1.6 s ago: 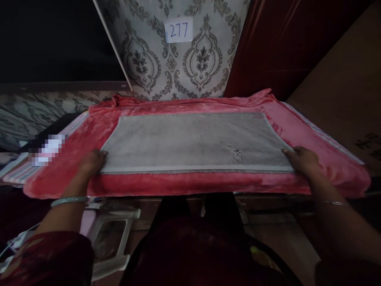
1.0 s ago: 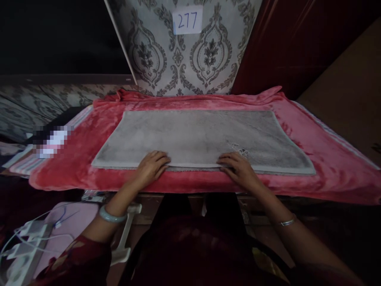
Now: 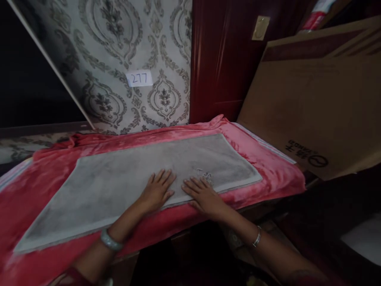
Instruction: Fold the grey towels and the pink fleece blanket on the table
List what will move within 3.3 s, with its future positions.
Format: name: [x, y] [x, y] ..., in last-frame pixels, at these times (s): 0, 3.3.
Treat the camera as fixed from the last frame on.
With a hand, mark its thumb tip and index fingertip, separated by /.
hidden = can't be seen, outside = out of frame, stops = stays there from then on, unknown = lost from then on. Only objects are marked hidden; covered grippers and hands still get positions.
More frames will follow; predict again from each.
left hand: [170, 189]/[174, 175] [88, 163]/[85, 167]
right hand: [189, 202]/[181, 189] [105, 225]/[94, 213]

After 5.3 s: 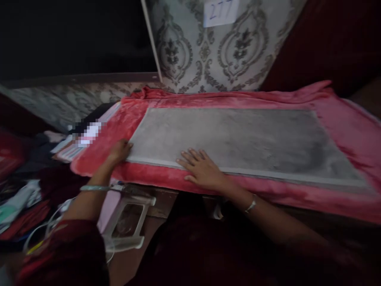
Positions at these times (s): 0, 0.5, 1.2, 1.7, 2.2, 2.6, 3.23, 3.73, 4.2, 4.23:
grey towel: hidden [210, 135] [207, 127] [220, 124] [241, 119] [258, 115] [257, 116] [242, 117] [225, 120] [225, 120]
right hand: [181, 177]/[174, 160] [267, 153]/[257, 144] [342, 161]/[343, 162] [340, 164]/[350, 163] [350, 162]/[350, 171] [375, 167]/[363, 182] [368, 171]/[359, 183] [358, 171]/[356, 183] [307, 142]/[317, 129] [300, 143]/[310, 130]

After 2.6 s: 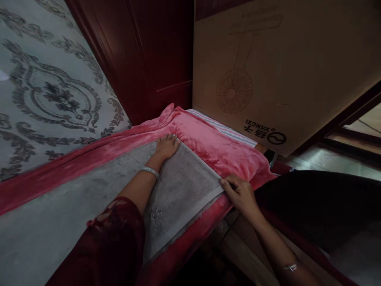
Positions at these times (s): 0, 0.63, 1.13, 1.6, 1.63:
grey towel: [95, 205] [106, 196] [81, 215] [69, 224] [69, 224]
left hand: [179, 141]/[177, 136] [180, 141]/[177, 135] [181, 142]/[176, 133] [174, 150]/[175, 140] [174, 151]/[176, 141]
right hand: [221, 178]/[226, 191] [221, 181]/[225, 191] [219, 181]/[225, 190] [180, 178]/[181, 159] [178, 180]/[179, 161]

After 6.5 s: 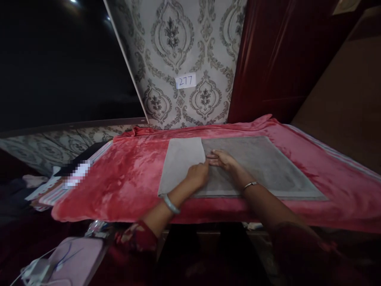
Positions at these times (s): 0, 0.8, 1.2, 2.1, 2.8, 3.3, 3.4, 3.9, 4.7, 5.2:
grey towel: [229, 168] [230, 166] [229, 166] [233, 167] [229, 167] [229, 167] [226, 167] [222, 167] [222, 169] [225, 169]
left hand: [204, 173]/[209, 165] [211, 180]/[216, 174] [218, 184]/[221, 179] [204, 179]/[207, 172] [180, 161]/[182, 155] [181, 147]/[182, 143] [179, 143]/[180, 141] [180, 138]/[178, 141] [182, 138]/[180, 141] [184, 139]/[182, 141]
right hand: [212, 152]/[209, 151] [208, 146]/[203, 138] [209, 149]/[207, 143] [206, 152]/[208, 143] [190, 172]/[189, 160] [185, 183]/[182, 168] [185, 183]/[181, 168] [185, 184]/[181, 167] [212, 142]/[215, 139] [214, 144]/[215, 134]

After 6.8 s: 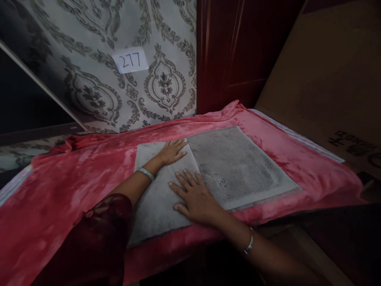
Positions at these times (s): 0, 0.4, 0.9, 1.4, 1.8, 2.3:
grey towel: [202, 175] [202, 175] [196, 169] [199, 170] stops
left hand: [185, 153]/[187, 143] [179, 163]/[179, 152] [181, 185]/[181, 169] [181, 186]/[182, 170] [181, 186]/[181, 171] [178, 189]/[182, 179]
right hand: [172, 209]/[169, 184] [178, 205]/[173, 187] [278, 167]/[279, 160] [282, 167]/[285, 169] [287, 170]/[286, 166] [274, 169]/[275, 167]

